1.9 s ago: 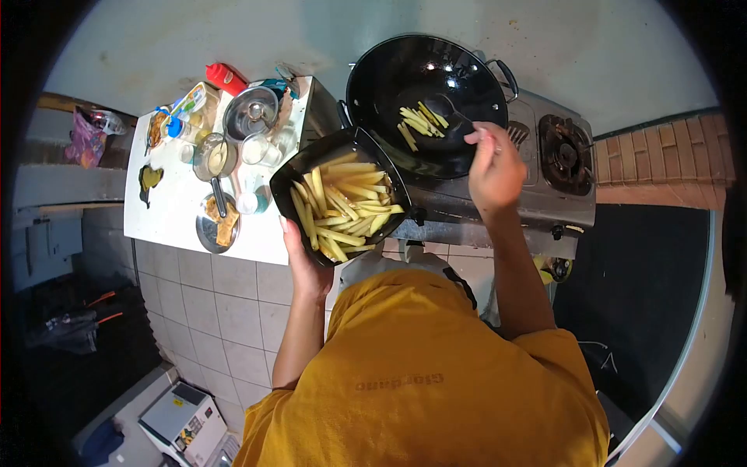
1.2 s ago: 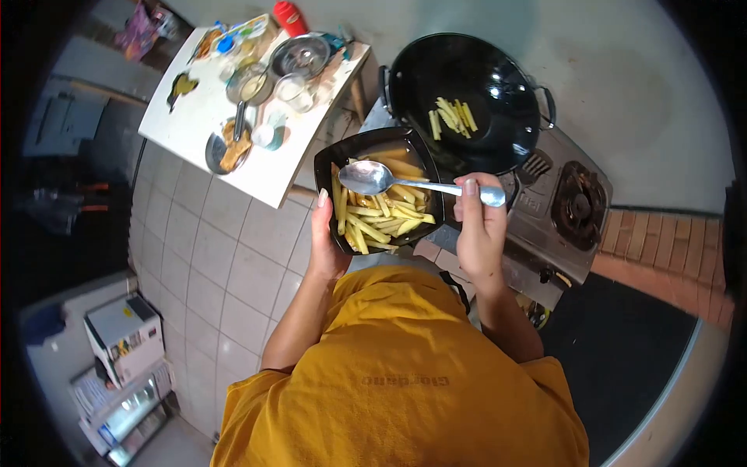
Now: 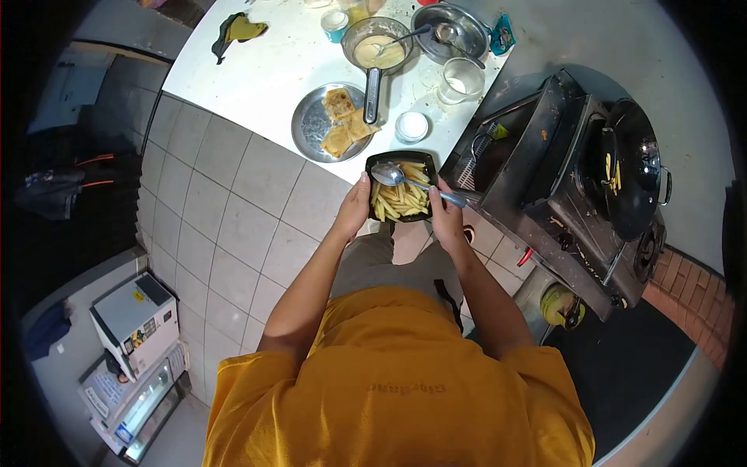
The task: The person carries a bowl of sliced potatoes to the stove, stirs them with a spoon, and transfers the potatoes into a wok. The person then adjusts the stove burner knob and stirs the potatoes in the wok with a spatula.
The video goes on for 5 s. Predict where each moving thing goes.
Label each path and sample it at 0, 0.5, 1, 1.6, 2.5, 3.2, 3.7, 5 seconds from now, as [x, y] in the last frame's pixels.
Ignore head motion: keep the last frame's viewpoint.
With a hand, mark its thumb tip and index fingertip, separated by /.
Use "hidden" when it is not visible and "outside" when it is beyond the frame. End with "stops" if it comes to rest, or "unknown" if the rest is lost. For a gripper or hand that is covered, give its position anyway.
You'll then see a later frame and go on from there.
black square bowl of sliced potatoes: [402, 187] [397, 174] stops
slotted spatula: [619, 255] [619, 255] [619, 255] [619, 255] [667, 269] [684, 285] [677, 267] [659, 213]
small batch of potato strips: [613, 174] [613, 174] [613, 174] [613, 174] [613, 174] [613, 174] [613, 174] [634, 191]
left hand: [365, 176]/[375, 178] [364, 164]/[375, 165] [390, 160]/[396, 166] [601, 175]/[594, 196] [593, 229]/[582, 241] [573, 245]/[557, 251] [577, 244]/[559, 252] [628, 154]/[618, 159]
right hand: [434, 189]/[434, 176] [425, 181]/[430, 170] [502, 208]/[491, 206] [618, 275]/[619, 292] [654, 297]/[648, 294] [673, 324]/[670, 315] [678, 312]/[675, 297] [668, 236]/[667, 230]

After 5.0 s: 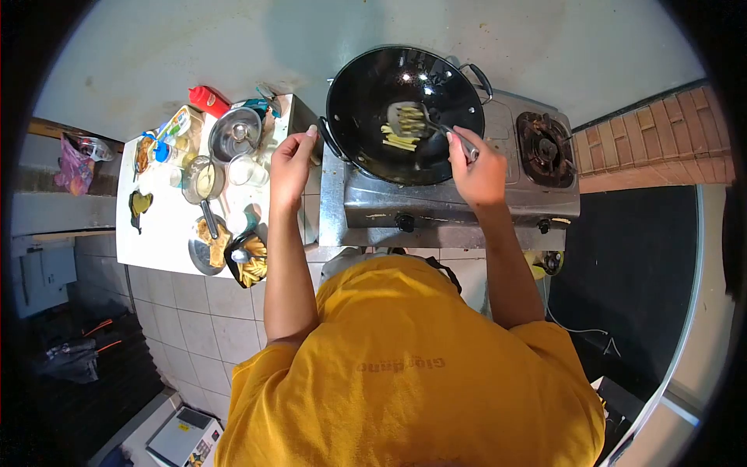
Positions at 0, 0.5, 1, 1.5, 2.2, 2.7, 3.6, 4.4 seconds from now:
slotted spatula: [434, 125] [435, 118] [447, 102] [445, 102] [439, 119] [445, 112] [449, 121] [448, 95]
small batch of potato strips: [403, 132] [406, 125] [408, 122] [411, 123] [413, 122] [418, 115] [422, 117] [418, 123]
left hand: [312, 134]/[319, 142] [315, 131]/[318, 138] [327, 134]/[325, 141] stops
right hand: [453, 138]/[457, 130] [450, 131]/[456, 122] [462, 116]/[466, 106] [460, 120]/[464, 109] [457, 132]/[461, 121] [458, 135]/[465, 122] [458, 135]/[462, 124] [459, 117]/[464, 104]

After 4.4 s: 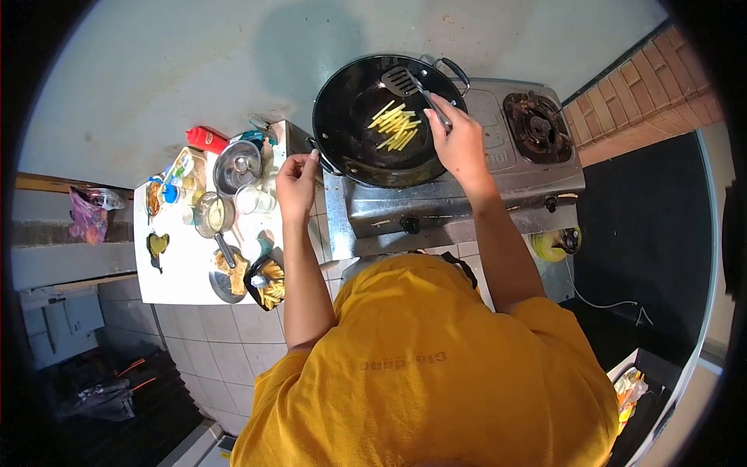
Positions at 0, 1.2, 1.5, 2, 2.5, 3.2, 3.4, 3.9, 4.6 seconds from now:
slotted spatula: [420, 93] [411, 103] [412, 100] [407, 116] [407, 108] [414, 98] [400, 108] [404, 111] [432, 118]
right hand: [432, 112]/[436, 99] [422, 116]/[427, 106] [424, 118]/[429, 108] [424, 134]/[427, 120] [426, 126]/[426, 113] [425, 113]/[429, 100] [416, 119]/[417, 105] [424, 125]/[425, 113] [445, 126]/[447, 113]

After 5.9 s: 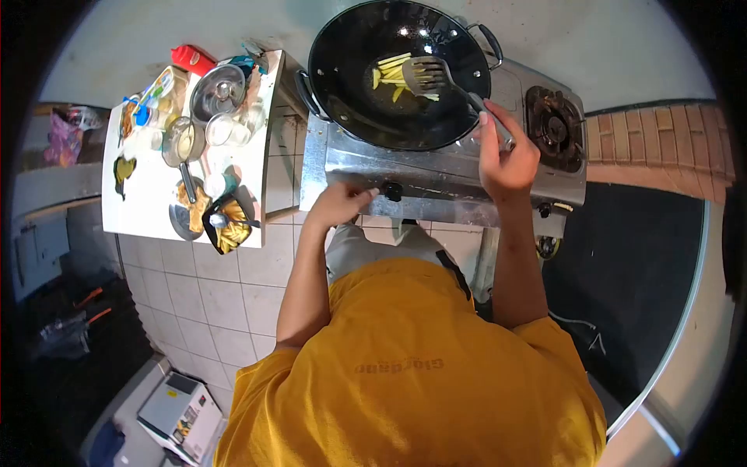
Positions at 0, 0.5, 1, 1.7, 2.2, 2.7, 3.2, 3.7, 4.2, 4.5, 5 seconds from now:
slotted spatula: [453, 89] [524, 126] [542, 134] [527, 126] [496, 196] [477, 246] [480, 239] [488, 240] [495, 236] stops
left hand: [375, 193]/[362, 202] [401, 196]/[384, 208] [398, 196]/[383, 204] [402, 199]/[385, 207] [400, 200]/[382, 200] [396, 199]/[382, 192] [397, 197]/[382, 191] [397, 195]/[382, 191] [397, 195]/[382, 189] [393, 192]/[380, 186] [392, 191]/[382, 189]
right hand: [484, 118]/[487, 105] [539, 166]/[543, 148] [553, 170]/[558, 152] [547, 164]/[549, 145] [507, 214]/[513, 193] [488, 260]/[501, 237] [482, 251]/[493, 227] [485, 249]/[496, 226] [487, 244]/[498, 219] [488, 243]/[497, 218] [482, 234]/[492, 211]

